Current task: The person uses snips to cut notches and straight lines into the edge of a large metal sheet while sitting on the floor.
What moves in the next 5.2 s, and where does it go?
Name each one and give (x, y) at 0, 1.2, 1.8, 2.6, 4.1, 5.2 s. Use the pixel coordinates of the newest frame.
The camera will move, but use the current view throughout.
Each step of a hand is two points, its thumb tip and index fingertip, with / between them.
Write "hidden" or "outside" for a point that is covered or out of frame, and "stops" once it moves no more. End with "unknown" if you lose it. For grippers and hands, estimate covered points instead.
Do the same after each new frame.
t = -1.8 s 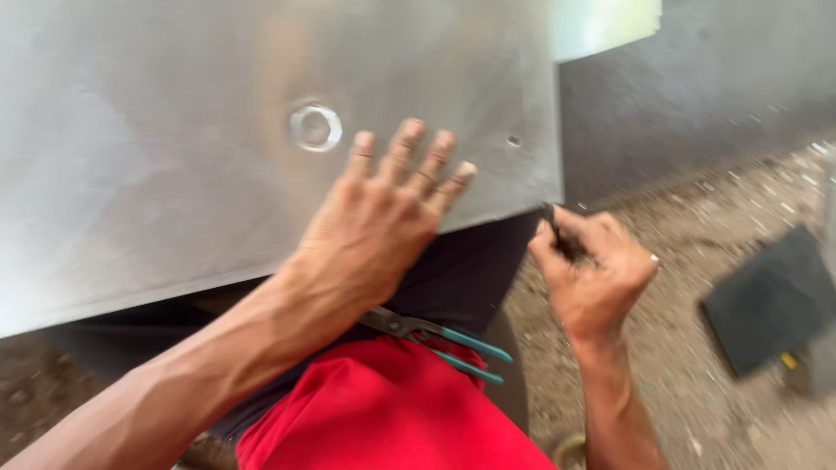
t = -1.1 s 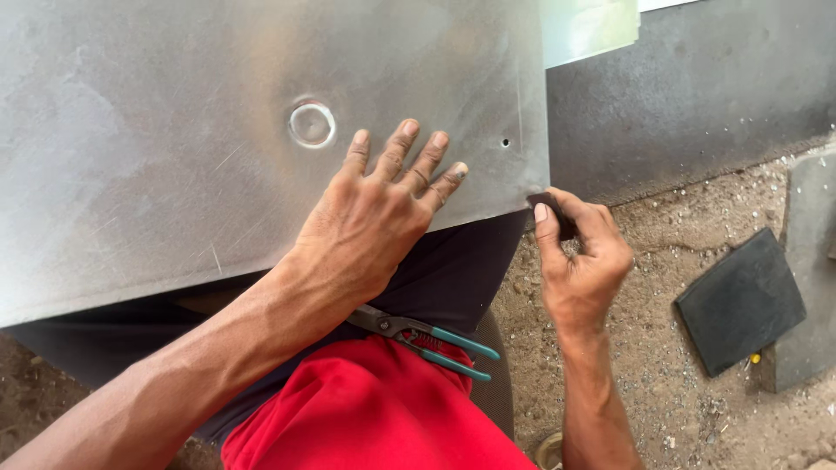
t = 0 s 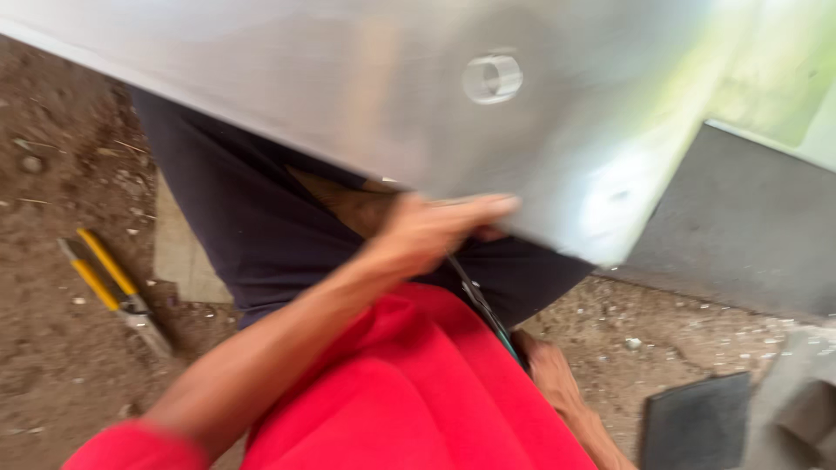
large metal sheet: (418, 85) (207, 137) (334, 99) (430, 97) (361, 25) outside
teal-handled tin snips: (489, 313) (291, 251) (498, 296) (525, 270) (546, 269) (586, 214)
left hand: (500, 206)/(499, 202) (214, 245)/(225, 226) (450, 216)/(459, 217) (527, 196)/(528, 186) (538, 159)/(564, 156) (610, 137)/(605, 134)
right hand: (510, 356)/(512, 338) (426, 296)/(423, 285) (464, 363)/(457, 322) (487, 309)/(474, 305) (518, 323)/(514, 317) (521, 273)/(510, 225)

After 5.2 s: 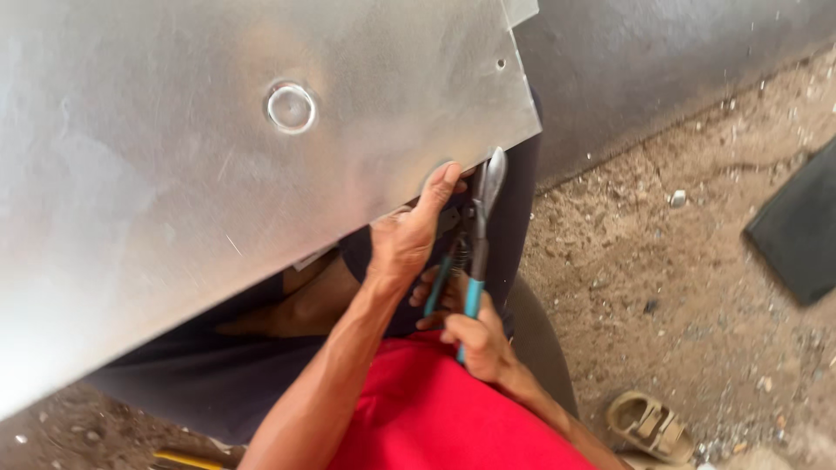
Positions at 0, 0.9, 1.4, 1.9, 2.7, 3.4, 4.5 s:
large metal sheet: (235, 137) (281, 167) (172, 277) (150, 304) (154, 298) (174, 292) (252, 231)
teal-handled tin snips: (470, 248) (491, 238) (465, 317) (357, 327) (358, 322) (452, 312) (474, 283)
narrow metal offcut strip: hidden hidden hidden hidden hidden (274, 376) (388, 308)
left hand: (447, 175)/(449, 166) (481, 171)/(482, 176) (231, 346)/(236, 335) (235, 383)/(228, 359) (246, 390)/(253, 364) (276, 385)/(278, 367) (400, 238)/(415, 232)
right hand: (454, 323)/(428, 281) (466, 312)/(454, 296) (509, 360)/(480, 331) (393, 371)/(368, 319) (394, 347)/(396, 339) (491, 346)/(497, 340) (474, 360)/(455, 328)

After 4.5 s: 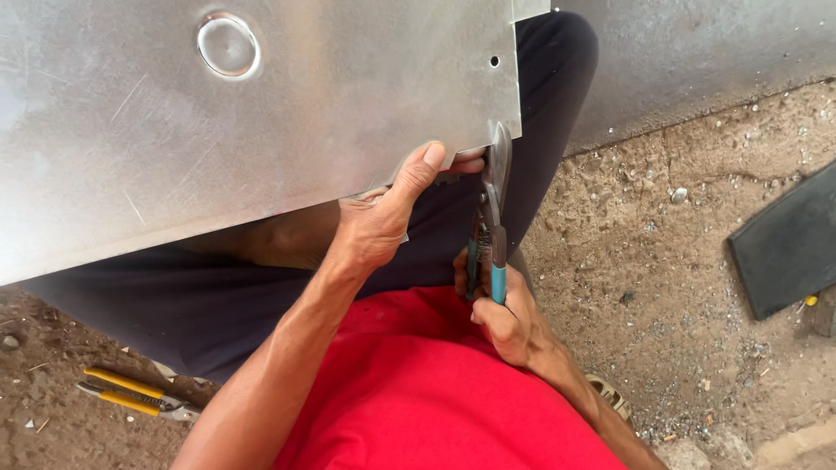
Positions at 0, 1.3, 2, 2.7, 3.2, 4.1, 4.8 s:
large metal sheet: (248, 111) (215, 108) (264, 91) (204, 95) (193, 90) (193, 96) (200, 109)
teal-handled tin snips: (491, 225) (457, 229) (500, 189) (438, 192) (505, 225) (514, 204) (500, 201)
narrow metal offcut strip: (404, 236) (344, 222) (364, 198) (387, 215) hidden hidden (387, 217)
left hand: (435, 155)/(448, 153) (286, 167)/(323, 164) (342, 158)/(376, 153) (404, 128)/(416, 119) (445, 104)/(448, 95) (453, 113)/(474, 122) outside
right hand: (480, 306)/(460, 270) (490, 298)/(467, 278) (552, 248)/(547, 242) (409, 275)/(408, 253) (495, 286)/(489, 275) (491, 281)/(477, 258) (483, 265)/(472, 252)

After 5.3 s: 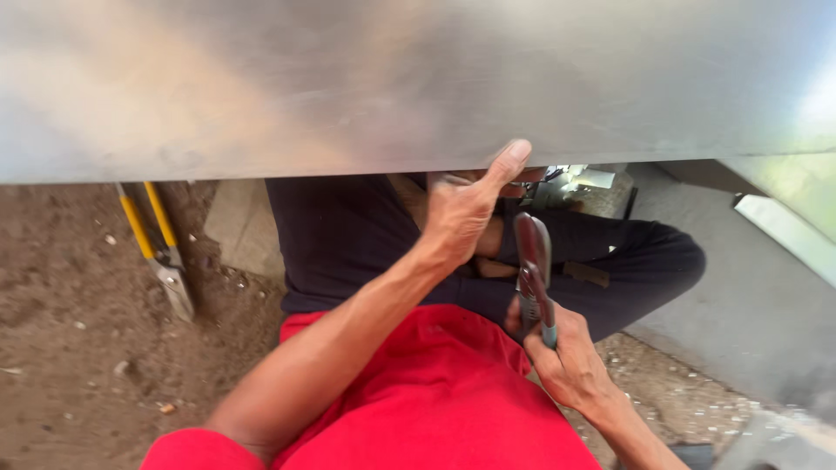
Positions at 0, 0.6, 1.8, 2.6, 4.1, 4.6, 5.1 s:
large metal sheet: (405, 85) (309, 88) (408, 81) (420, 81) (595, 111) (649, 49) (617, 59)
teal-handled tin snips: (534, 285) (468, 219) (586, 239) (551, 359) stops
small dark metal scribing gauge: (585, 274) (585, 274) (585, 274) (585, 274) (703, 262) (715, 258) (728, 255)
narrow metal offcut strip: (554, 277) (554, 277) (554, 277) (557, 256) hidden hidden hidden
left hand: (497, 154)/(498, 151) (338, 153)/(364, 157) (576, 180)/(576, 175) (626, 177)/(602, 170) (576, 226)/(560, 248) (611, 235)/(601, 233) (598, 235)/(587, 251)
right hand: (537, 337)/(519, 317) (491, 279)/(478, 256) (569, 302)/(573, 294) (539, 269)/(556, 265) (746, 267)/(768, 267) (731, 293)/(720, 271) (788, 288)/(780, 268)

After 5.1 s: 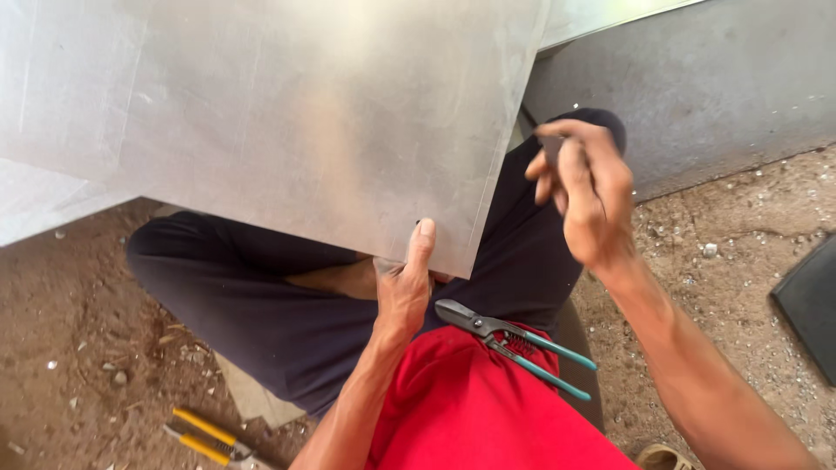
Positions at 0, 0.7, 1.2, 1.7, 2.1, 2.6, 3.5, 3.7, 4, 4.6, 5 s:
large metal sheet: (320, 117) (302, 108) (310, 108) (347, 118) (370, 122) (385, 111) (425, 112) (421, 106) (427, 114) (385, 146) (303, 147)
teal-handled tin snips: (503, 338) (503, 338) (503, 338) (503, 338) (503, 338) (503, 338) (562, 276) (564, 261) (564, 261) (534, 302) (435, 263)
small dark metal scribing gauge: (550, 146) hidden hidden (593, 264) (586, 252) (536, 230) stops
left hand: (425, 221)/(439, 233) (425, 224)/(434, 229) (424, 218)/(425, 214) (435, 199)/(432, 206) (456, 197)/(453, 204) (447, 197)/(449, 205) (544, 190)/(550, 195) (544, 188)/(546, 192) (546, 194)/(545, 197) (364, 212)/(364, 228) (327, 252)/(341, 250)
right hand: (564, 154)/(551, 144) (521, 181)/(512, 183) (482, 258)/(486, 253) (589, 268)/(592, 260) (571, 233)/(575, 223) (556, 333)/(572, 288) (556, 361)/(530, 320) (555, 343)/(527, 294) (550, 330)/(536, 318) (556, 354)/(557, 352) (490, 316)/(459, 281)

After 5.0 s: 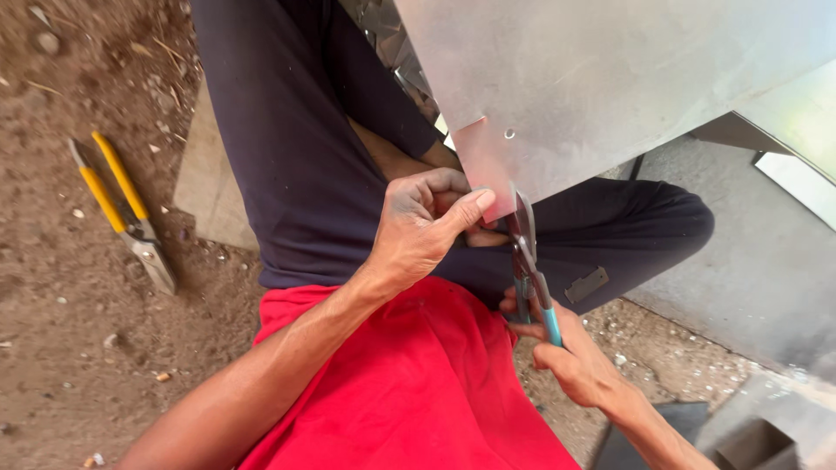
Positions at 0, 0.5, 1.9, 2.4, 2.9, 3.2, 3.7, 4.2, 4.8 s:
large metal sheet: (575, 78) (545, 59) (597, 58) (577, 37) outside outside outside (553, 61) (648, 139)
teal-handled tin snips: (530, 272) (523, 258) (531, 296) (607, 337) (499, 220) (450, 175) (463, 159) (569, 312) (597, 316)
left hand: (484, 196)/(488, 201) (469, 185)/(472, 200) (449, 176)/(434, 161) (537, 223)/(516, 181) (327, 130)/(346, 118) (284, 129)/(307, 110) (280, 59)/(294, 92) (603, 230)/(600, 231) (676, 266)/(669, 258)
right hand: (542, 354)/(513, 293) (536, 329)/(522, 304) (535, 354)/(536, 346) (569, 354)/(566, 346) (532, 301)/(500, 259) (501, 243)/(475, 205) (522, 215)/(517, 207) (526, 366)/(514, 310) (556, 358)/(554, 315)

